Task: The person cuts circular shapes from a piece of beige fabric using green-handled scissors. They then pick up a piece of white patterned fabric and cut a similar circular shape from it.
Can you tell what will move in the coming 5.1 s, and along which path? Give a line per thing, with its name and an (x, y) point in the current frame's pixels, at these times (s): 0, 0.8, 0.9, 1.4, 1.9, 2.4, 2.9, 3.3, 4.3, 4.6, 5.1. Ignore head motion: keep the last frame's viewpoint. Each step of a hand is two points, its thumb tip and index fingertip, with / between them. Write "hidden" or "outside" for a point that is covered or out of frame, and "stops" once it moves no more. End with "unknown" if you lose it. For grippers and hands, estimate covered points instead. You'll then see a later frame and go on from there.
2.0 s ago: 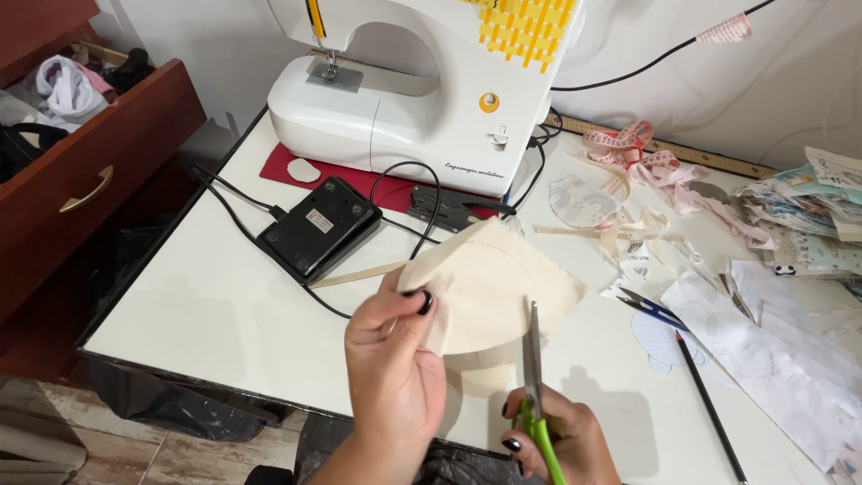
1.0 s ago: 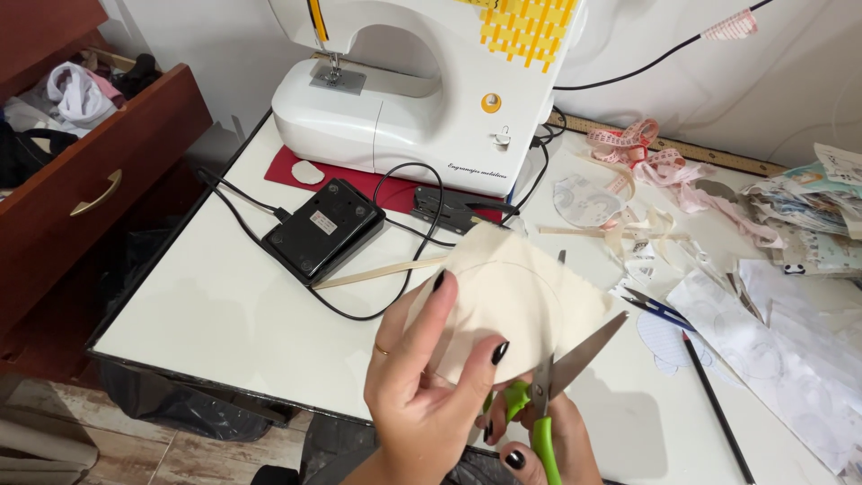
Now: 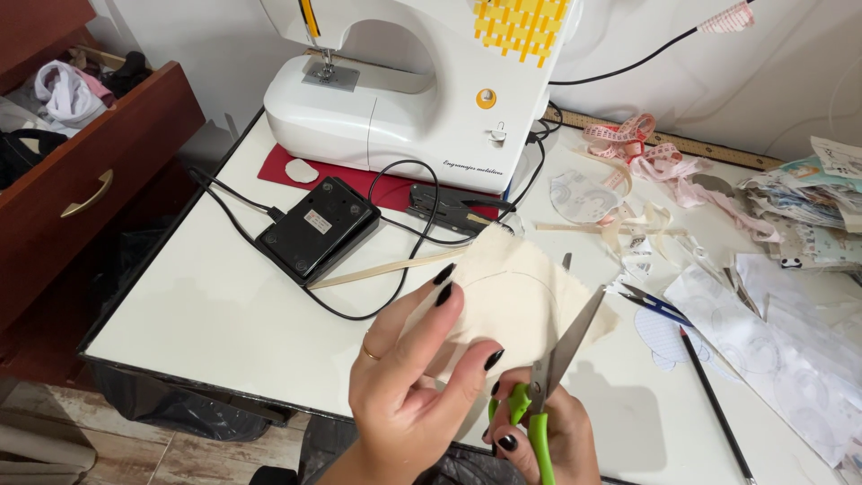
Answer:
beige fabric piece with traced circle: (504, 310) (497, 309) (495, 308) (488, 308) (508, 327) (501, 334) (489, 338) (485, 343) (461, 292) (482, 317) (494, 336)
left hand: (493, 340)/(450, 301) (479, 336)/(454, 286) (478, 336)/(453, 283) (464, 330)/(449, 276) (486, 349)/(483, 297) (479, 358)/(488, 303) (464, 350)/(484, 299) (458, 353)/(485, 302) (483, 343)/(446, 278) (499, 358)/(469, 294) (513, 367)/(465, 311)
right hand: (502, 431)/(497, 394) (499, 432)/(498, 406) (498, 433)/(499, 410) (496, 435)/(500, 417) (515, 441)/(501, 396) (512, 436)/(503, 405) (507, 441)/(507, 422) (508, 445)/(514, 433) (501, 440)/(487, 411) (514, 439)/(494, 391) (511, 427)/(507, 407)

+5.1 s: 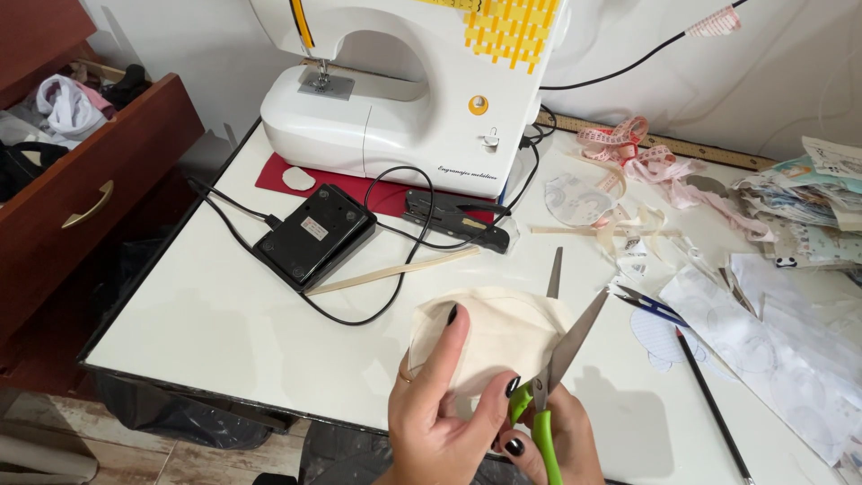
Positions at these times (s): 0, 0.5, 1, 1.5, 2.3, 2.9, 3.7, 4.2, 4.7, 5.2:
green-handled scissors: (540, 391) (534, 395) (531, 400) (529, 404) (524, 409) (532, 401) (527, 402) (524, 403) (523, 407) (522, 412)
beige fabric piece with traced circle: (488, 342) (478, 338) (470, 337) (465, 334) (447, 338) (473, 347) (462, 351) (459, 349) (453, 349) (443, 354)
left hand: (507, 373)/(458, 318) (490, 371)/(453, 309) (476, 371)/(455, 305) (460, 374)/(457, 304) (448, 377)/(480, 346) (490, 373)/(490, 336) (463, 379)/(471, 326) (455, 383)/(463, 312) (444, 386)/(467, 307) (427, 388)/(474, 309)
right hand: (507, 433)/(503, 413) (503, 435)/(499, 404) (497, 437)/(498, 414) (498, 441)/(499, 425) (492, 444)/(500, 435) (507, 453)/(486, 423) (501, 453)/(500, 435) (495, 448)/(494, 422) (496, 449)/(500, 433) (497, 448)/(509, 445)

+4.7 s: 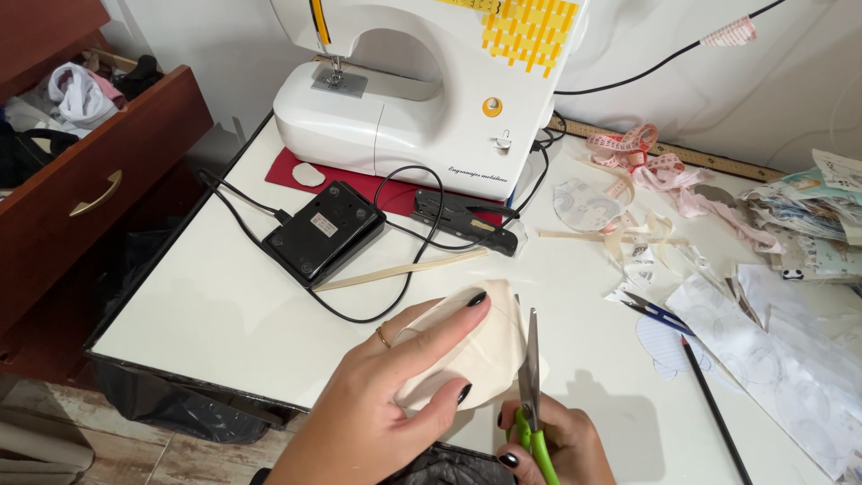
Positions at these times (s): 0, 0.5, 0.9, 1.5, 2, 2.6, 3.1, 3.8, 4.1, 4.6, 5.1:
green-handled scissors: (529, 408) (527, 414) (528, 417) (518, 399) (535, 397) (542, 392) (536, 395) (530, 397) (528, 396) (527, 401) (538, 396)
beige fabric piece with traced circle: (466, 348) (456, 352) (455, 354) (468, 301) (486, 325) (493, 322) (486, 319) (479, 317) (479, 321) (481, 322) (490, 333)
left hand: (455, 384)/(482, 306) (438, 385)/(488, 308) (436, 380)/(490, 312) (496, 357)/(464, 285) (508, 353)/(483, 313) (523, 362)/(493, 298) (514, 355)/(485, 290) (512, 333)/(480, 292) (514, 335)/(481, 297) (516, 336)/(481, 301) (523, 348)/(492, 309)
right hand: (502, 449)/(504, 434) (502, 449)/(513, 447) (503, 453)/(516, 448) (484, 431)/(488, 417) (504, 448)/(484, 413) (505, 437)/(498, 402) (498, 437)/(497, 400) (494, 434)/(497, 415) (489, 431)/(491, 417) (490, 435)/(491, 426) (486, 430)/(490, 396)

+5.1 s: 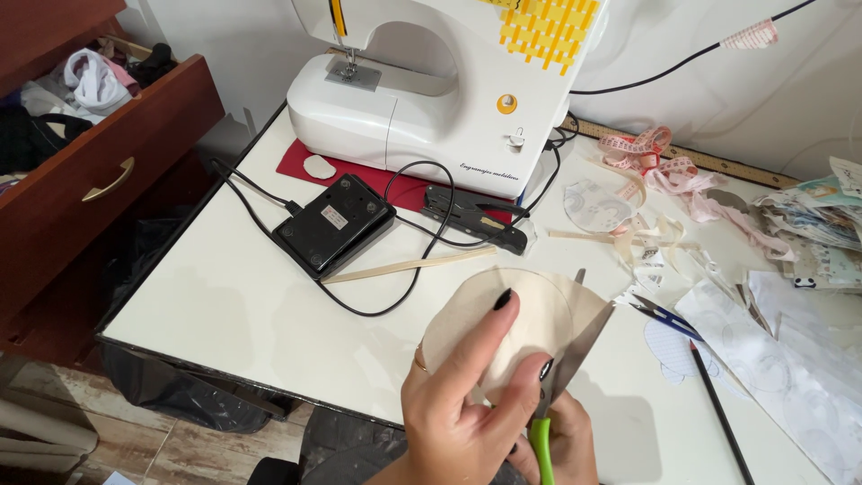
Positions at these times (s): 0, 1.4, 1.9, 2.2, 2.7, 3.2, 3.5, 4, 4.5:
green-handled scissors: (544, 397) (542, 405) (550, 403) (550, 404) (553, 414) stops
beige fabric piece with traced circle: (501, 331) (493, 337) (504, 346) (502, 344) (499, 349) (502, 362) (499, 362) (492, 363) (486, 346)
left hand: (534, 348)/(505, 307) (519, 361)/(513, 311) (528, 375)/(528, 320) (524, 373)/(524, 318) (511, 383)/(525, 313) (500, 403)/(538, 328) (497, 402)/(532, 321) (477, 404)/(534, 320) (474, 388)/(527, 329)
right hand: (491, 430)/(495, 396) (505, 447)/(502, 401) (512, 441)/(514, 427) (511, 441)/(512, 412) (514, 445)/(519, 434) (525, 457)/(514, 423) (526, 453)/(514, 429) (523, 452)/(524, 438) (525, 447)/(528, 438)

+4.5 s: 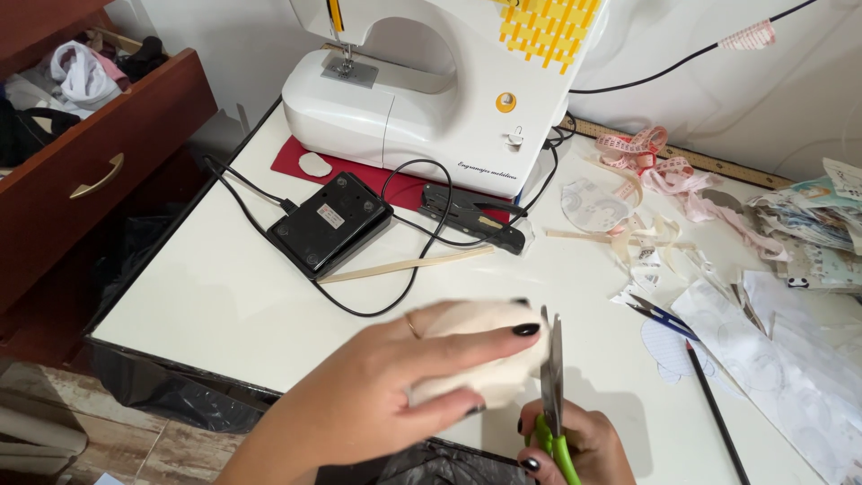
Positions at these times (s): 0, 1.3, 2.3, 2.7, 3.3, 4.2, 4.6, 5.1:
green-handled scissors: (554, 418) (547, 398) (541, 398) (542, 398) (568, 398) (603, 402) stops
beige fabric piece with traced circle: (482, 353) (511, 329) (496, 316) (498, 316) (556, 322) (628, 328) stops
beige fabric offcut: hidden hidden (489, 404) (488, 403) (516, 405) hidden hidden hidden
left hand: (470, 395)/(524, 336) (519, 347)/(491, 298) (503, 335)/(492, 281) (505, 335)/(505, 283) (543, 345)/(551, 294) (590, 355)/(604, 301) stops
right hand: (521, 452)/(523, 443) (514, 438)/(503, 404) (503, 430)/(505, 415) (508, 434)/(506, 414) (538, 435)/(527, 406) (572, 438)/(556, 406) (579, 436)/(558, 402) (572, 433)/(559, 407)

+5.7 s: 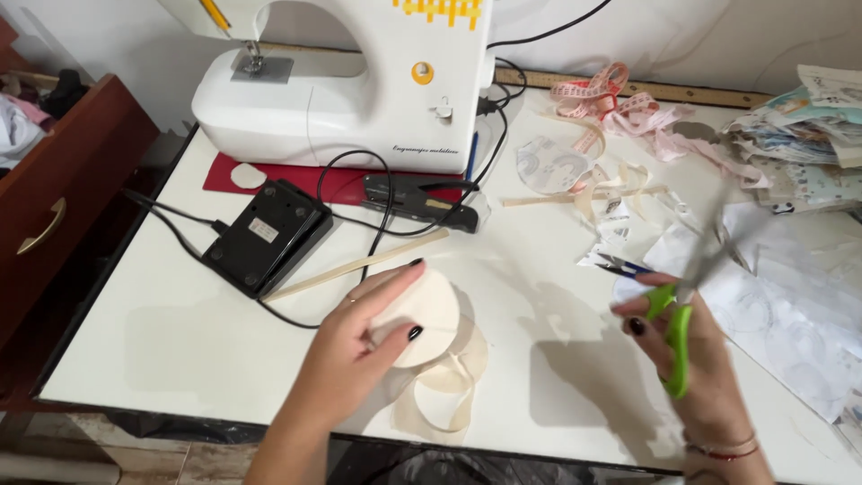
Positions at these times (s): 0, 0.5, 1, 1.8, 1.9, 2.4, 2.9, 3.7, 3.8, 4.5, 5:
green-handled scissors: (681, 292) (451, 338) (519, 349) outside outside outside outside (717, 265) (714, 256) (718, 273) (785, 242)
beige fabric piece with traced circle: (411, 317) (339, 348) (445, 355) (471, 339) (469, 341) (469, 341) (469, 341) (469, 341) (469, 341) hidden hidden
beige fabric offcut: (442, 397) (436, 383) (562, 228) stops
white patterned fabric strip: (761, 317) (761, 317) (761, 317) (761, 317) (761, 317) (811, 275) (759, 329) (495, 281) (522, 318) (581, 379) (491, 351)
left hand: (407, 327)/(420, 268) (331, 357)/(341, 310) (452, 393)/(447, 334) (487, 406)/(504, 339) (500, 407)/(523, 355) (653, 392)/(662, 389) (650, 352)/(730, 346) (434, 353)/(437, 313) (381, 374)/(412, 357) (576, 389)/(621, 400) (505, 335)/(558, 296)
right hand: (648, 316)/(643, 279) (463, 350)/(458, 326) (536, 364)/(506, 351) outside (853, 358)/outside outside outside (621, 306)/(649, 248) (638, 300)/(661, 238) (666, 312)/(645, 253) (725, 346)/(696, 222)

